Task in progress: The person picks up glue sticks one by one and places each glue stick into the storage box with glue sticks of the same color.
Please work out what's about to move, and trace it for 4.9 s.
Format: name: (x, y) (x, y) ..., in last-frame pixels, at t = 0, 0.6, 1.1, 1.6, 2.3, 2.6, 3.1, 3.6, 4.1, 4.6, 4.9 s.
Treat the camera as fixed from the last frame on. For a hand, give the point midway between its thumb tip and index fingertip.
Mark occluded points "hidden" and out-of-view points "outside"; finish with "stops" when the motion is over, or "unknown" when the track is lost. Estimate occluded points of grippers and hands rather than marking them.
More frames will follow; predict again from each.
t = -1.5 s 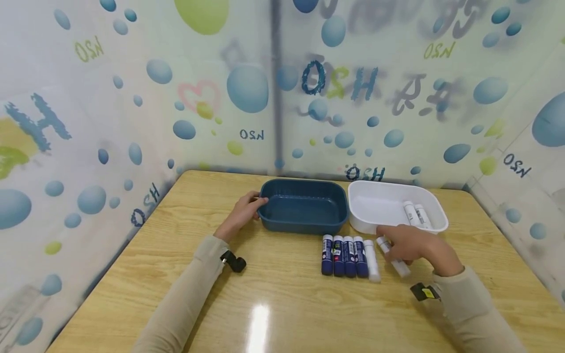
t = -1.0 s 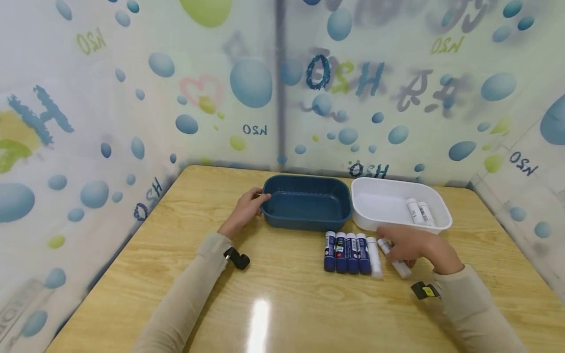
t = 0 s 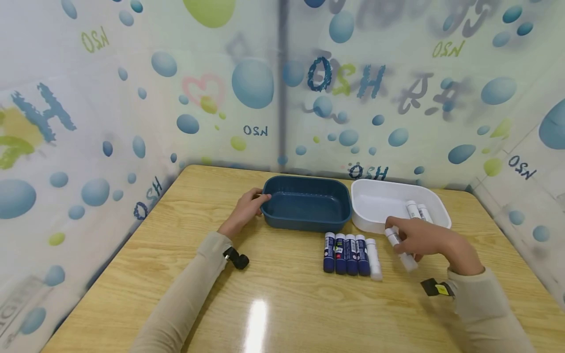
white glue stick: (401, 249) (400, 244) (401, 243) (397, 246) (399, 244) (399, 245) (397, 245) (390, 251) (396, 244) (402, 237) (405, 228)
right hand: (384, 243) (384, 239) (384, 238) (382, 240) (383, 238) (383, 238) (382, 240) (374, 245) (380, 240) (387, 230) (392, 221)

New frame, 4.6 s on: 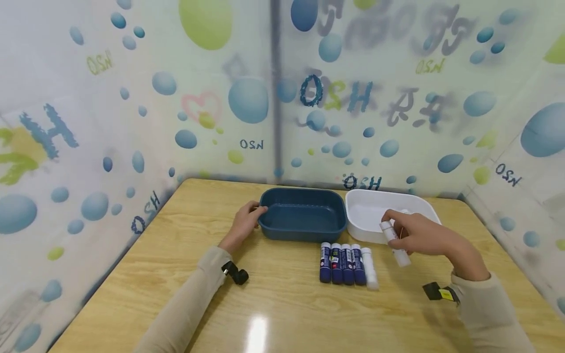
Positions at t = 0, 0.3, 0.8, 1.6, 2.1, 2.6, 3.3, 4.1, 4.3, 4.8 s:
white glue stick: (395, 243) (397, 234) (396, 199) (393, 193) (396, 205) (396, 212) (396, 217) (396, 221) stops
right hand: (380, 237) (384, 227) (382, 192) (379, 187) (383, 201) (384, 208) (383, 211) (384, 216) stops

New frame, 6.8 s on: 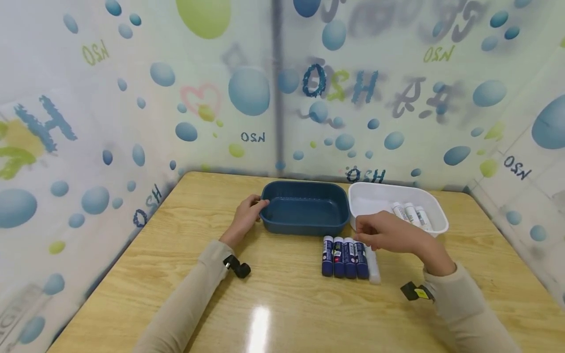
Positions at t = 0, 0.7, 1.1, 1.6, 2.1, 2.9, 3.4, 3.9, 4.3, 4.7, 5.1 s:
white glue stick: (373, 264) (373, 264) (373, 264) (373, 264) (373, 264) (373, 264) (374, 266) (376, 265) (380, 265) (385, 264) (387, 256)
right hand: (354, 241) (343, 250) (337, 257) (333, 259) (329, 263) (341, 254) (360, 253) (365, 255) (368, 257) (370, 257) (370, 250)

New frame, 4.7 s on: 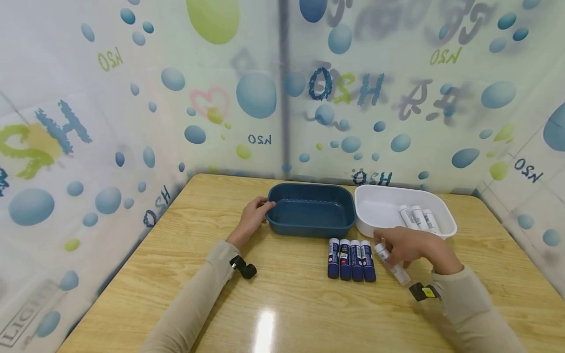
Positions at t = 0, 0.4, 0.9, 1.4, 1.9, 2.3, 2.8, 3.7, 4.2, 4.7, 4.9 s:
white glue stick: (392, 265) (394, 257) (396, 244) (391, 215) (394, 198) (396, 196) (397, 208) (396, 212) stops
right hand: (376, 259) (377, 252) (379, 238) (379, 210) (383, 195) (385, 191) (386, 202) (385, 206) stops

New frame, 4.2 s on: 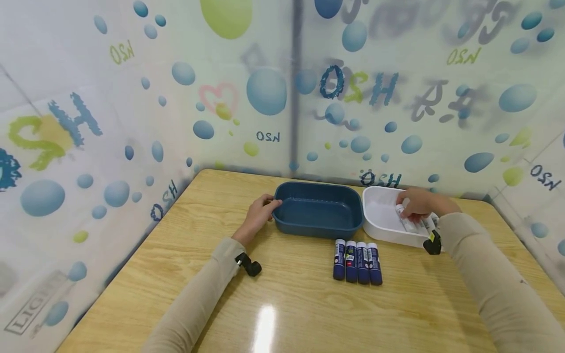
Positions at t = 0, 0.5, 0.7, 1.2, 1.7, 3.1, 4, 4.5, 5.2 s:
right hand: (393, 213) (394, 213) (394, 212) (395, 211) (383, 203) (355, 238) (346, 249) stops

